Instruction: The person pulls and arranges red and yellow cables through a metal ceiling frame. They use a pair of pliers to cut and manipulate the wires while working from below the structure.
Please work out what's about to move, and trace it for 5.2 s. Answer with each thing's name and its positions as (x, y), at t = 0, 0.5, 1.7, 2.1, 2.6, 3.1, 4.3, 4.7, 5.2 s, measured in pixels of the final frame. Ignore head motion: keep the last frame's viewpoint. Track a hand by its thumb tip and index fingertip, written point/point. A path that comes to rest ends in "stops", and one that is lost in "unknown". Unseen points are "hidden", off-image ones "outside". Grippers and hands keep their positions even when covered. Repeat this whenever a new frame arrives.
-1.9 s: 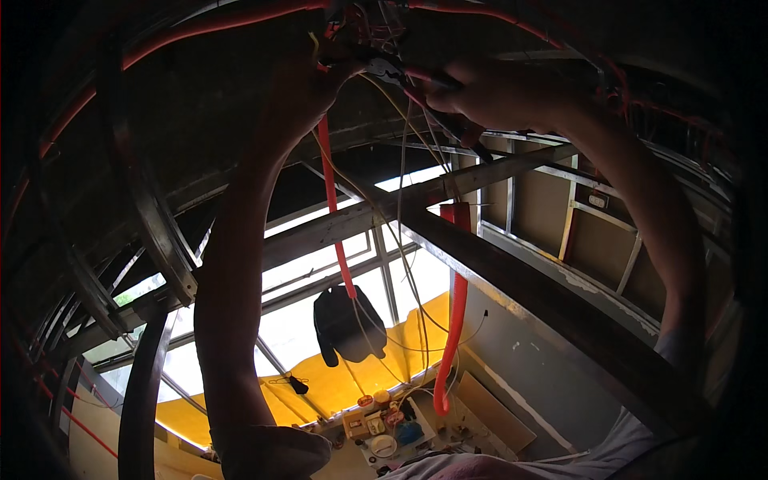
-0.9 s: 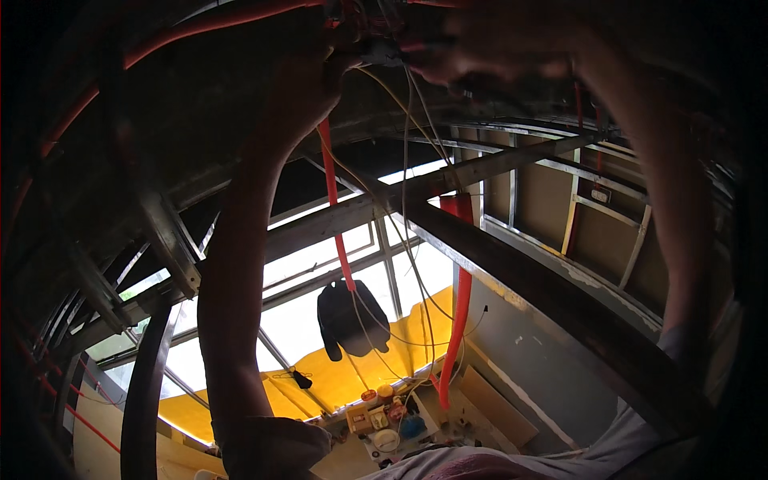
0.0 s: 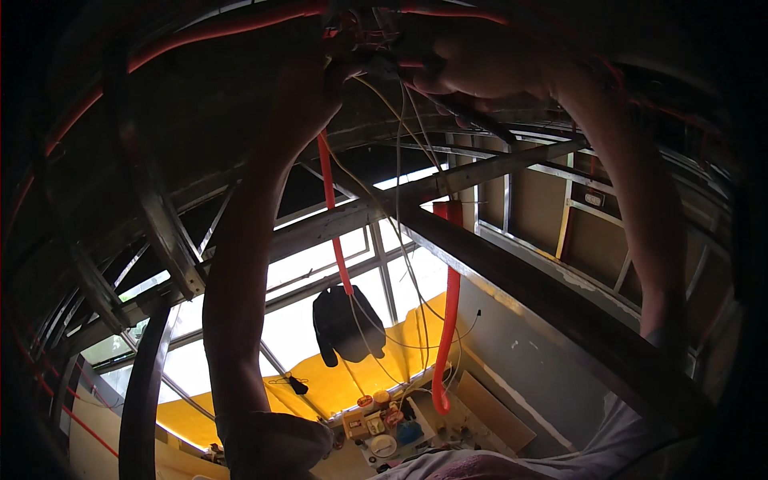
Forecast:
red and black pliers: (430, 82) (420, 77) (335, 29) (335, 43) (367, 54) (404, 111) (455, 118) (433, 115) (421, 115)
tangled bundle of thin wires: (366, 36) (361, 41) (363, 55) (365, 60) (352, 53) (357, 42) (364, 44) stops
left hand: (352, 67)/(356, 61) (350, 66)/(346, 68) (343, 71)/(340, 68) (348, 71)/(347, 66) (346, 69)/(343, 62) (350, 67)/(350, 62) (351, 76)/(343, 67) stops
right hand: (412, 81)/(430, 88) (412, 85)/(421, 80) outside outside (388, 23)/outside (408, 191)/(421, 119) (470, 138)/(471, 121) (445, 140)/(453, 143) (420, 139)/(434, 150)

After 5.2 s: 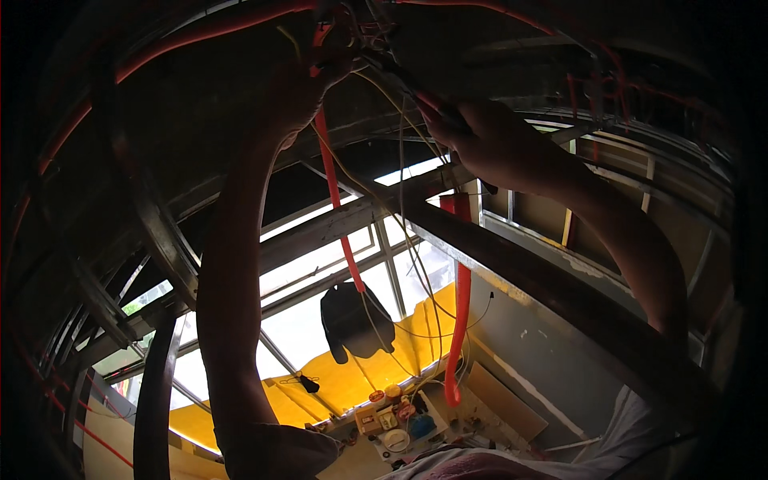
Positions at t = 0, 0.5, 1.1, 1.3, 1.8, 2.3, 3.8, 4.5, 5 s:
red and black pliers: (430, 104) (426, 106) (420, 104) (418, 104) (411, 110) (416, 114) (435, 100) stops
left hand: (350, 66)/(347, 61) (356, 62)/(353, 54) (359, 57)/(352, 45) (360, 56)/(354, 42) (359, 56)/(358, 48) (358, 61)/(354, 50) (366, 61)/(362, 51) stops
right hand: (431, 130)/(445, 141) (430, 134)/(437, 136) (422, 136)/(431, 147) (422, 129)/(433, 138) (399, 132)/(410, 147) (411, 131)/(406, 139) (439, 125)/(450, 118) (438, 126)/(446, 116) (447, 124)/(449, 108)

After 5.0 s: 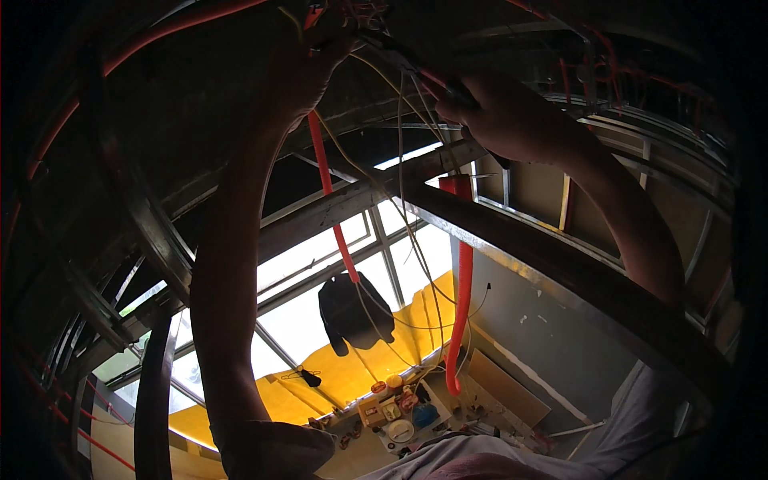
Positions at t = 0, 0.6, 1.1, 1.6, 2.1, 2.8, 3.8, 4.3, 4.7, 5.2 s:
red and black pliers: (430, 84) (411, 99) (429, 84) (431, 81) (426, 88) (416, 96) (417, 99) (428, 88) (417, 99) (426, 94)
right hand: (439, 106)/(441, 90) (410, 107)/(404, 122) (439, 107)/(441, 94) (438, 108)/(442, 93) (433, 112)/(435, 107) (414, 117)/(412, 117) (419, 120)/(423, 127) (429, 116)/(433, 108) (414, 113)/(401, 128) (434, 119)/(439, 112)

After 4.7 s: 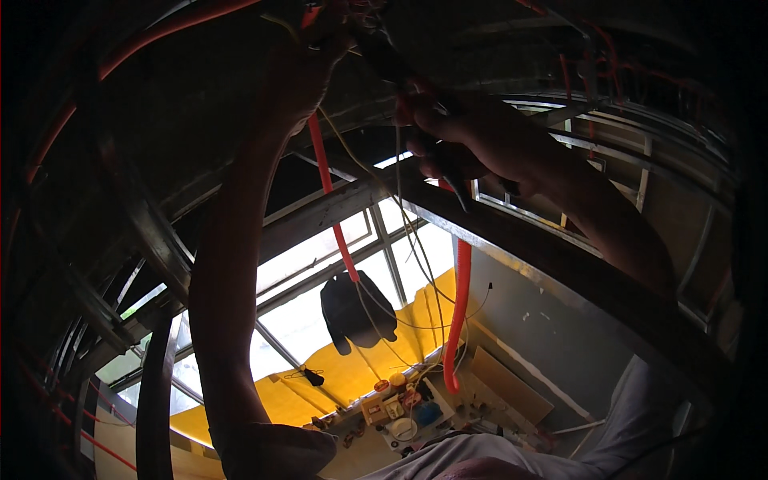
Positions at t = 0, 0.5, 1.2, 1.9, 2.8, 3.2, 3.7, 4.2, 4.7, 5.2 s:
red and black pliers: (414, 96) (424, 91) (413, 100) (406, 104) (439, 81) (430, 87) (451, 75) (386, 25) (337, 14) (340, 11)
long yellow wire: (349, 154) (348, 155) (344, 157) (350, 158) (342, 155) (339, 152) (340, 149) (333, 144) (313, 140) (314, 141)
tangled bundle of thin wires: (365, 12) (363, 14) (358, 19) (358, 21) (351, 23) (350, 25) (354, 15) (341, 11) (322, 26) (324, 26)
left hand: (352, 42)/(345, 38) (348, 41)/(349, 37) (344, 46)/(340, 43) (343, 44)/(341, 41) (371, 44)/(335, 22) (375, 47)/(345, 28) (355, 43)/(333, 33) (348, 36)/(333, 23) (320, 51)/(320, 45) (327, 52)/(326, 50)
right hand: (411, 111)/(399, 125) (432, 116)/(437, 109) (414, 120)/(418, 117) (405, 120)/(406, 129) (436, 93)/(438, 85) (424, 101)/(429, 93) (440, 103)/(443, 102) (375, 64)/(383, 39) (332, 44)/(351, 19) (347, 30)/outside

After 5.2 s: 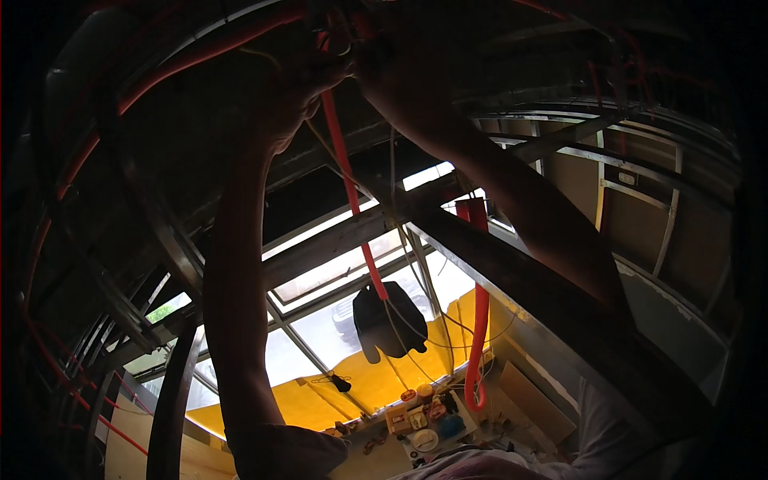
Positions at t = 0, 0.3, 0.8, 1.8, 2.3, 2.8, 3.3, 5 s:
red and black pliers: (348, 30) (349, 31) (348, 32) (486, 69) (481, 103) (493, 116) (498, 116) (396, 62)
long yellow wire: (335, 162) (337, 158) (336, 158) (321, 164) (309, 174) (304, 177) (299, 169) (323, 184)
tangled bundle of thin wires: (336, 46) (345, 40) (343, 44) (361, 30) (373, 23) (376, 54) (389, 48) (361, 48)
left hand: (343, 71)/(343, 68) (351, 67)/(348, 65) (349, 66)/(344, 68) (337, 53)/(331, 58) (372, 44)/(352, 31) (350, 37)/(332, 32) (356, 44)/(365, 25) (335, 38)/(333, 36)
right hand: (357, 50)/(368, 17) (352, 60)/(364, 18) (348, 46)/outside (473, 93)/(475, 59) (479, 119)/(483, 100) (485, 138)/(489, 111) (490, 143)/(495, 112) (362, 71)/(364, 79)

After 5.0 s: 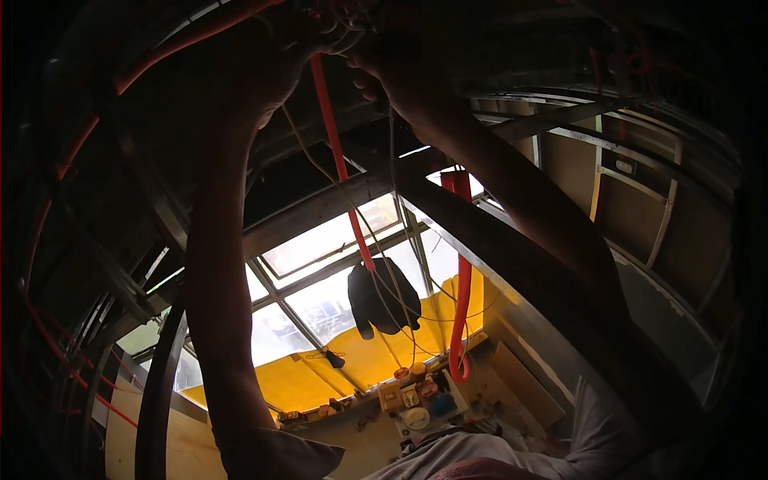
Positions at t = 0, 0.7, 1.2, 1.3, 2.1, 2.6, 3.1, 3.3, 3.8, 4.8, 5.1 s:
red and black pliers: (382, 42) (362, 43) (357, 46) (357, 45) (463, 65) (544, 149) (525, 144) (531, 149) (539, 148) (501, 127) (493, 122)
long yellow wire: (311, 157) (303, 143) (309, 142) (309, 142) (302, 151) (388, 201) (437, 130) (447, 139) (434, 273) (429, 272) (424, 270)
left hand: (324, 21)/(323, 18) (315, 34)/(321, 28) (322, 41)/(325, 35) (324, 40)/(329, 33) (292, 52)/(291, 40) (361, 103)/(368, 105) (435, 94)/(433, 71) (465, 104)/(466, 57) (489, 82)/(481, 64) (470, 102)/(467, 95) (472, 108)/(465, 97)
right hand: (348, 51)/(351, 58) (326, 30)/(338, 28) (325, 32)/(336, 28) (327, 30)/(338, 29) (458, 48)/(445, 64) (519, 160)/(508, 153) (533, 169)/(515, 151) (539, 175)/(523, 157) (538, 172)/(533, 155) (504, 154)/(505, 125) (502, 149)/(499, 117)

